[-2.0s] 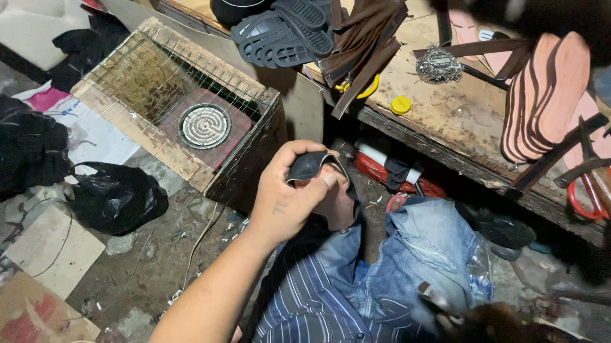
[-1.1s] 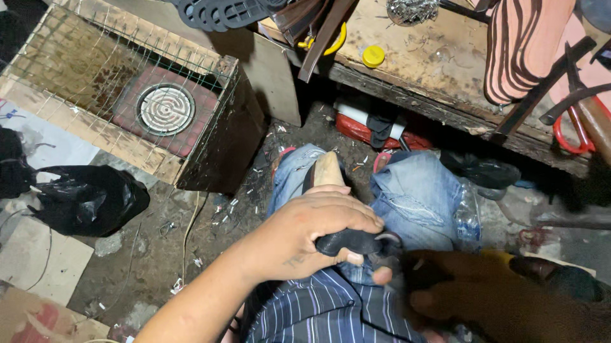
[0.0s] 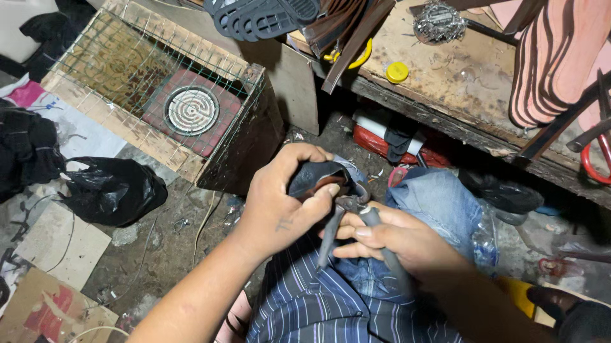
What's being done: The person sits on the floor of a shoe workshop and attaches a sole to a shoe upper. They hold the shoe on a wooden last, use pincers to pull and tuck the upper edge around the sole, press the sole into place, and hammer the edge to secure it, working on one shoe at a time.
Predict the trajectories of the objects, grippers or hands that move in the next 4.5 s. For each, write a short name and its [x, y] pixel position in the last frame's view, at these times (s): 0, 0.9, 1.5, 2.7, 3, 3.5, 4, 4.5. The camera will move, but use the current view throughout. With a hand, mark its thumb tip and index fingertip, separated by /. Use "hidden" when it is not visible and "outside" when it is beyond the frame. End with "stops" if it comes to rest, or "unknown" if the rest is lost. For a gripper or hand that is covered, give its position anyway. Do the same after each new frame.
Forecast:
black shoe on wooden last: [323, 181] [312, 207] [320, 161] [362, 181] [343, 168] [360, 196] [367, 195] [356, 167]
metal pincers with grey handles: [355, 229] [367, 261] [360, 207] [394, 189] [371, 175] [380, 218] [393, 214] [373, 179]
left hand: [329, 190]/[318, 160] [315, 229]/[319, 209] [333, 165]/[316, 143] [363, 194]/[379, 147] [344, 175]/[349, 131] [364, 184]/[370, 158] [361, 194]/[361, 168] [356, 161]/[355, 143]
right hand: [363, 235]/[333, 216] [369, 264]/[339, 254] [344, 209]/[338, 191] [389, 196]/[401, 179] [364, 180]/[376, 167] [369, 256]/[380, 216] [387, 240]/[379, 193] [360, 187]/[375, 177]

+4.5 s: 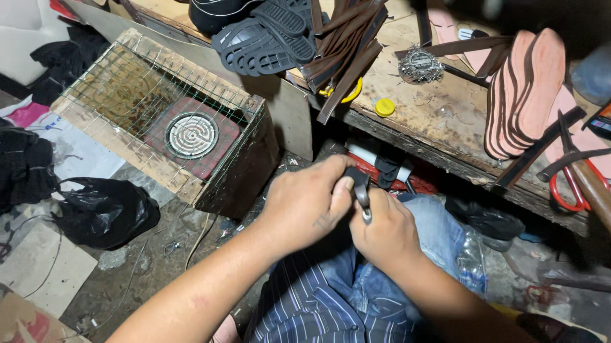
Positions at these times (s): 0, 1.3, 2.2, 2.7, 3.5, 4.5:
black shoe on wooden last: [348, 191] [352, 194] [368, 226] [360, 210] [363, 228] [350, 206]
metal pincers with grey handles: [364, 202] [362, 208] [387, 260] [363, 243] [385, 264] [368, 256]
left hand: [348, 186]/[348, 170] [350, 187]/[349, 170] [366, 232]/[355, 218] [361, 202]/[367, 183] [366, 232]/[351, 218] [349, 205]/[337, 194]
right hand: [353, 209]/[366, 200] [352, 218]/[365, 209] [382, 276]/[369, 253] [353, 257]/[358, 238] [377, 273]/[368, 268] [367, 259]/[342, 256]

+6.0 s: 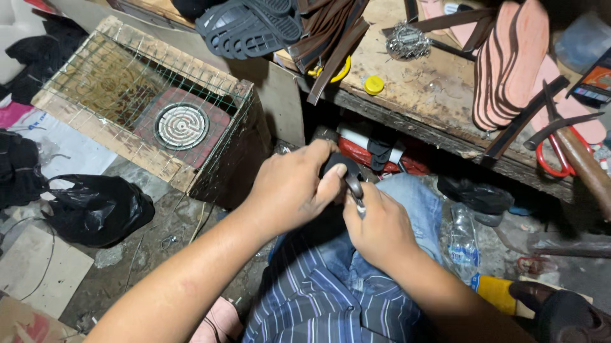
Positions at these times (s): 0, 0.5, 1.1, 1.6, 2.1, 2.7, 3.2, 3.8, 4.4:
black shoe on wooden last: [338, 176] [361, 196] [363, 204] [365, 193] [360, 193] [353, 185] [348, 184] stops
metal pincers with grey handles: [357, 195] [366, 232] [386, 252] [361, 226] [367, 240] [349, 219] [345, 216] [346, 230] [345, 216]
left hand: [339, 172]/[328, 160] [357, 191]/[356, 178] [361, 208]/[350, 188] [357, 195]/[360, 180] [348, 197]/[343, 183] [341, 191]/[340, 176] [336, 196]/[330, 181] [328, 193]/[312, 189] [329, 197]/[314, 189]
right hand: [349, 201]/[358, 196] [354, 245]/[357, 226] [371, 248]/[367, 239] [352, 245]/[363, 222] [352, 240]/[351, 240] [344, 237]/[355, 217] [340, 227]/[346, 215] [338, 229]/[325, 226] [341, 233]/[340, 215]

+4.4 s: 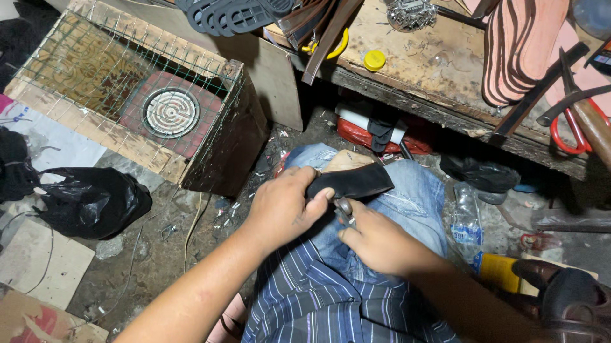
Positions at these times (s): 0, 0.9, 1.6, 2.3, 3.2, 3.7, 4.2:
metal pincers with grey handles: [347, 217] [333, 210] [346, 236] [368, 241] [411, 253] stops
cobbler's hammer with wooden handle: [592, 124] [592, 124] [592, 124] [592, 124] [592, 124] [447, 164] [368, 175]
left hand: [329, 195]/[312, 186] [327, 192]/[306, 182] [327, 190]/[307, 180] [319, 192]/[305, 169] [324, 182]/[320, 157] [326, 176]/[321, 167] [319, 173]/[313, 163]
right hand: [343, 232]/[342, 211] [333, 221]/[342, 215] [328, 225]/[319, 229] [357, 224]/[342, 225] [571, 158]/[591, 144] [420, 222]/[420, 204] [376, 211]/[381, 198]

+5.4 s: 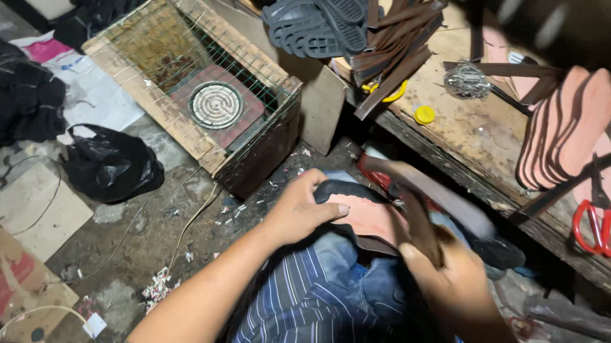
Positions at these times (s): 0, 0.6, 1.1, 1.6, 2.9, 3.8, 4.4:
black shoe on wooden last: [361, 214] [349, 216] [307, 181] [342, 189] [150, 180] [194, 91] [194, 88]
cobbler's hammer with wooden handle: [418, 217] [422, 232] [463, 159] [472, 157] stops
left hand: [342, 208]/[332, 193] [352, 226]/[355, 201] [293, 155]/[292, 135] [311, 167]/[323, 157] [167, 185]/[136, 178] [198, 102]/[184, 93] [200, 100]/[190, 90]
right hand: [414, 261]/[420, 247] [427, 266]/[428, 233] [461, 191]/[476, 160] [363, 207]/[375, 167] [369, 261]/[377, 242] [318, 154]/[323, 144] [320, 154]/[323, 142]

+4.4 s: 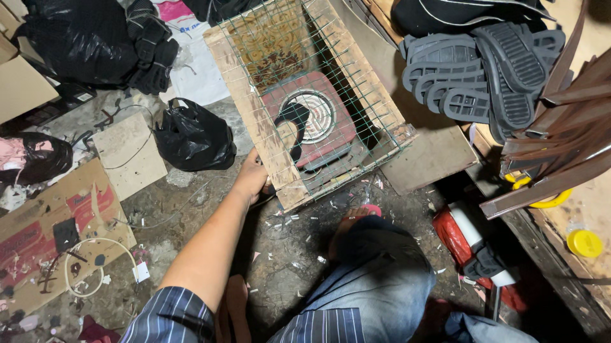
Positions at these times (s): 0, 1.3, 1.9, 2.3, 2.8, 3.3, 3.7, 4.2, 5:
black shoe on wooden last: [285, 138] outside outside outside outside outside outside outside outside
left hand: [288, 156]/[281, 136] outside outside outside outside outside outside outside outside
right hand: [407, 272]/[415, 251] outside outside outside outside outside outside outside outside

